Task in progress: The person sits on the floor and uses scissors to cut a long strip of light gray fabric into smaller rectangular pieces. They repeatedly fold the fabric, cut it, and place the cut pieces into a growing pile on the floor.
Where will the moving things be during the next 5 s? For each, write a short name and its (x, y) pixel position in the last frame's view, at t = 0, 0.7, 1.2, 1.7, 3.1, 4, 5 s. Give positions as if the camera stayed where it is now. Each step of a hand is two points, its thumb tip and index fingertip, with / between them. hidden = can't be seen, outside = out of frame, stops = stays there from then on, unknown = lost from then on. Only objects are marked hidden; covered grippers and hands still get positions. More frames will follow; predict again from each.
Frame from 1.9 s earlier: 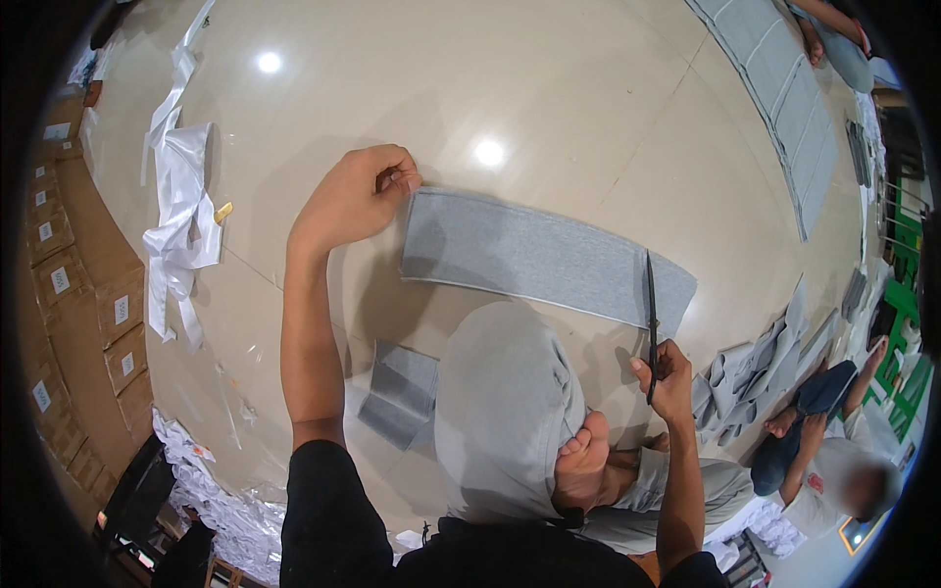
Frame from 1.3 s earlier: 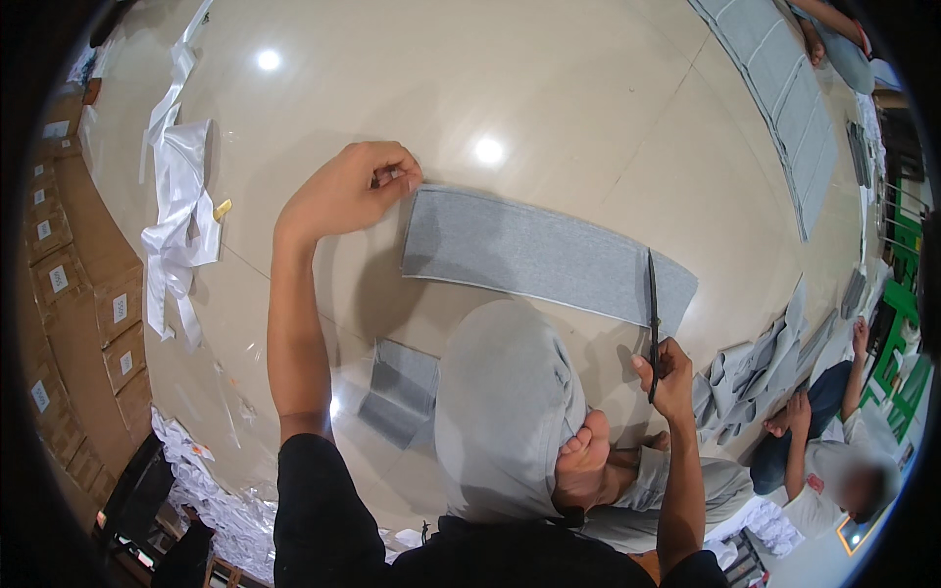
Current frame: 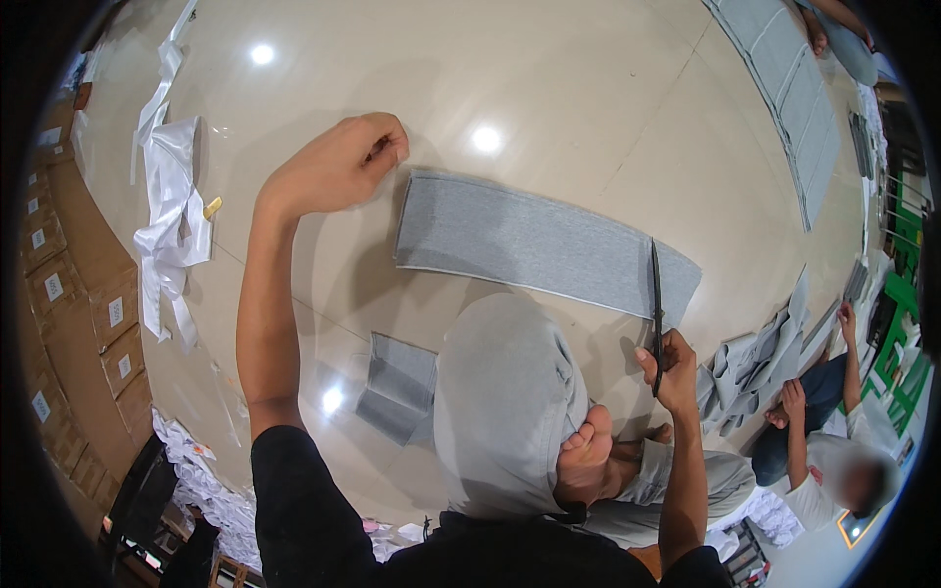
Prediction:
black tailor scissors: (657, 315) (657, 315) (657, 314) (658, 315) (657, 315) (658, 314) (640, 362)
left hand: (394, 153)/(391, 159) (402, 165)/(399, 172) (392, 156)/(389, 163) (402, 164)/(397, 172) (396, 166)/(397, 173) (382, 144)/(378, 154) (437, 190)/(436, 154)
right hand: (640, 351)/(659, 358) (639, 351)/(659, 357) (639, 351)/(659, 357) (639, 352)/(659, 357) (639, 352)/(658, 357) (639, 352)/(658, 356) (633, 403)/(660, 384)

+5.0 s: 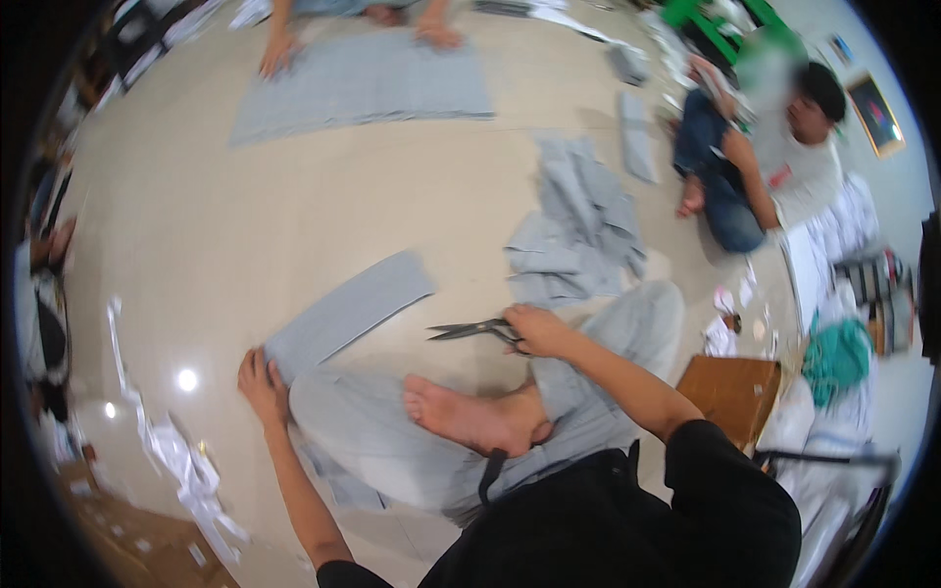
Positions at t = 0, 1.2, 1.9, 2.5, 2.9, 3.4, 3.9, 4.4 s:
light gray fabric strip: hidden (547, 304) (354, 360) (347, 330) (344, 328) (340, 329) stops
left hand: (272, 363)/(259, 349) (526, 319)/(507, 308) (241, 413)/(229, 406) (278, 412)/(273, 397) (273, 410)/(270, 394) (261, 387)/(264, 393) (252, 374)/(255, 377) (243, 374)/(245, 376)
right hand: (508, 353)/(510, 322) (586, 297)/(573, 276) (474, 320)/(470, 305) (439, 294)/(427, 282) (441, 285)/(431, 273) (420, 272)/(432, 277) (415, 267)/(421, 269) (415, 266)/(424, 267)

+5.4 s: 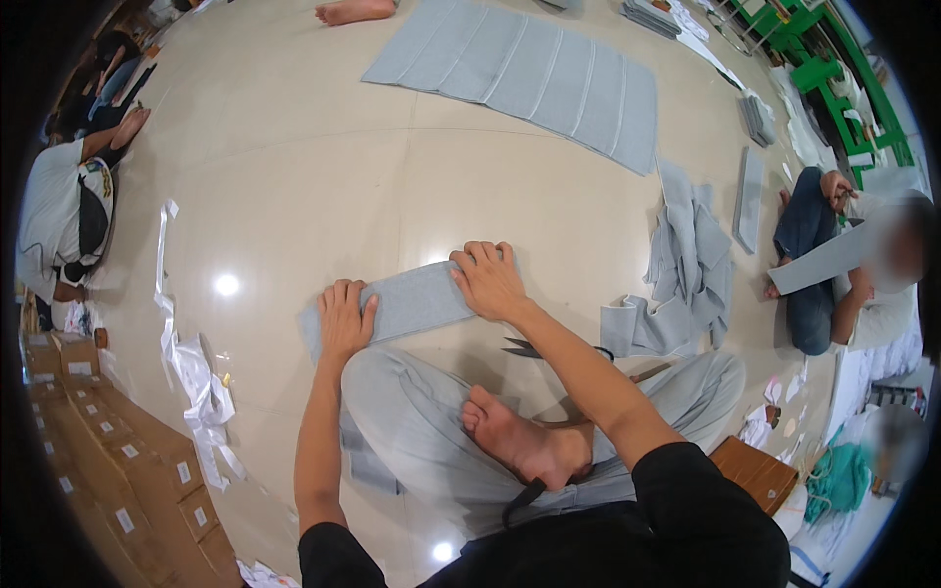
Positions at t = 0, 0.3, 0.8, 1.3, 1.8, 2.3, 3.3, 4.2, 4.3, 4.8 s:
black tailor scissors: (529, 350) (529, 350) (558, 346) (527, 309) (353, 325) (347, 331) (560, 351) (552, 368) stops
light gray fabric strip: (413, 300) (411, 299) (409, 291) (412, 285) (413, 292) (413, 292) (413, 292) (382, 292) (384, 293) (406, 313)
left hand: (376, 300)/(363, 286) (304, 339)/(287, 334) (316, 347)/(309, 346) (310, 354)/(315, 357) (304, 362)/(312, 364) (303, 362)/(312, 365) (283, 391)/(272, 392) (485, 275)/(477, 253) (484, 265)/(473, 242) (498, 272)/(494, 257)
right hand: (458, 275)/(458, 258) (553, 327)/(551, 299) (589, 374)/(587, 350) (557, 348)/(572, 327) (394, 317)/(376, 302) (391, 321)/(369, 308) (582, 371)/(590, 350) (580, 307)/(582, 300) (566, 294)/(567, 292) (521, 251)/(512, 245)

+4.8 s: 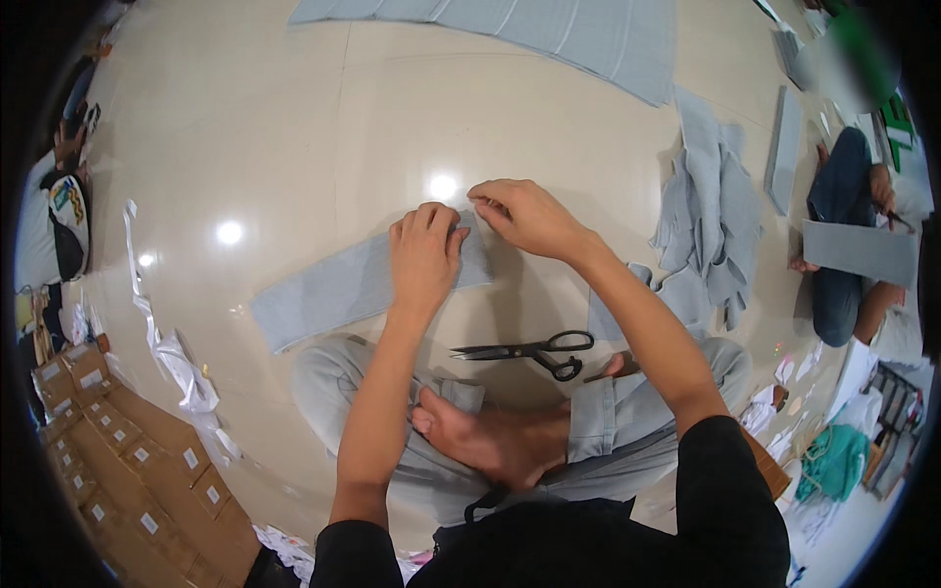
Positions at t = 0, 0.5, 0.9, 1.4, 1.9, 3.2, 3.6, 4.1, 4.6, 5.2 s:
light gray fabric strip: (365, 281) (368, 278) (369, 276) (372, 274) (377, 302) (377, 302) (377, 302) (377, 302) hidden hidden
light gray fabric strip: (609, 312) (609, 312) (609, 312) (609, 312) (673, 319) (612, 308) (627, 318) (383, 371) (327, 326) (315, 337)
left hand: (461, 234)/(455, 215) (460, 232)/(455, 216) (460, 232)/(454, 221) (475, 235)/(464, 217) (511, 288)/(504, 258) (494, 312)/(476, 304) (472, 294)/(453, 290) (248, 298)/(252, 295) (268, 303)/(266, 305) (263, 302)/(266, 312)
right hand: (486, 209)/(477, 199) (480, 213)/(478, 211) (482, 180)/(490, 191) (586, 185)/(585, 173) (658, 288)/(661, 271) (672, 234)/(670, 225) (683, 226)/(685, 220) (559, 210)/(557, 200) (478, 229)/(488, 228) (486, 224)/(501, 223)

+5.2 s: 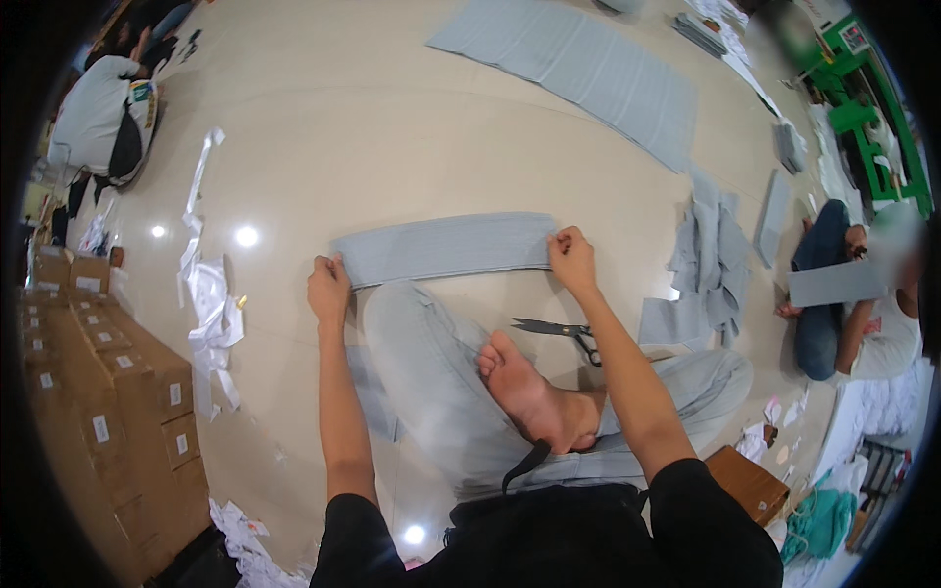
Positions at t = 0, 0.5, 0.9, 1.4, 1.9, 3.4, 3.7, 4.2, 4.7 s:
light gray fabric strip: (445, 245) (490, 247) (553, 278) (553, 278) (553, 278) (553, 278) (553, 278) hidden hidden
light gray fabric strip: hidden hidden hidden (718, 278) (784, 337) (602, 420) (655, 454) (545, 345) (436, 247)
left hand: (337, 256)/(332, 268) (374, 278)/(360, 248) (389, 269)/(381, 230) (337, 297)/(326, 268) (688, 324)/(687, 278) (388, 314)/(366, 305) (458, 350)/(422, 324) (324, 274)/(317, 283) (327, 246)/(324, 254)
right hand: (550, 236)/(560, 240) (537, 264)/(543, 235) (558, 278)/(560, 256) (694, 257)/(704, 254) (724, 279)/(709, 252) (606, 358)/(605, 348) (634, 345)/(628, 340) (641, 260)/(632, 261) (537, 217)/(548, 227)

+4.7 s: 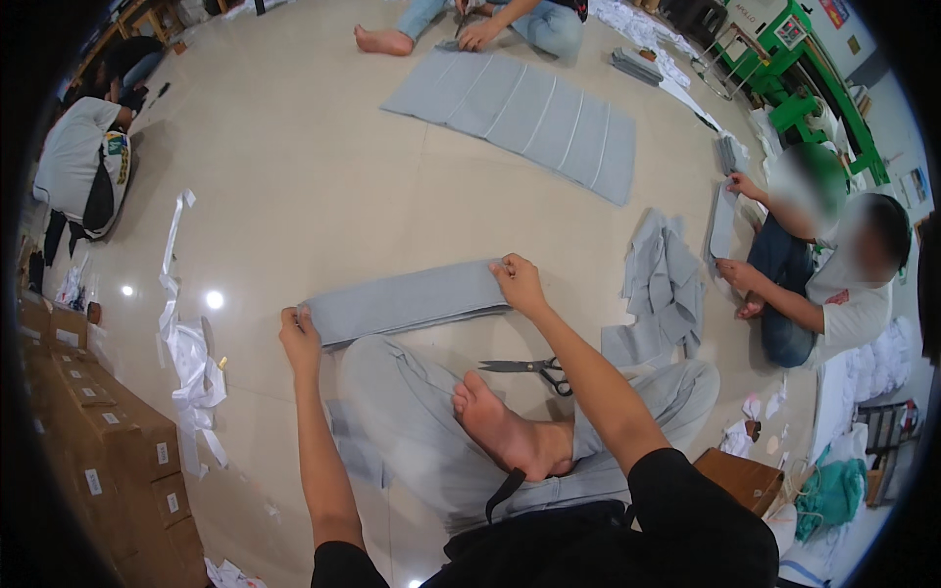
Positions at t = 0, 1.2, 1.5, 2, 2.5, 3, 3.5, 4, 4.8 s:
light gray fabric strip: (404, 300) (399, 293) (410, 290) (439, 306) stops
light gray fabric strip: (629, 344) (629, 344) (629, 344) (614, 348) (678, 335) (740, 338) (722, 336) (702, 339) (470, 319)
left hand: (302, 305)/(300, 313) (307, 314)/(307, 324) (302, 314)/(301, 320) (277, 340)/(273, 342) (385, 254)/(382, 242) (664, 249)/(656, 235) (656, 296)/(651, 274) (687, 386)/(687, 335) (373, 389)/(369, 364)
right hand: (493, 264)/(505, 273) (507, 274)/(513, 278) (506, 274)/(512, 277) (592, 316)/(594, 302) (661, 300)/(660, 293) (723, 271)/(706, 251) (686, 275)/(654, 254) (725, 315)/(699, 285) (601, 202)/(583, 207)

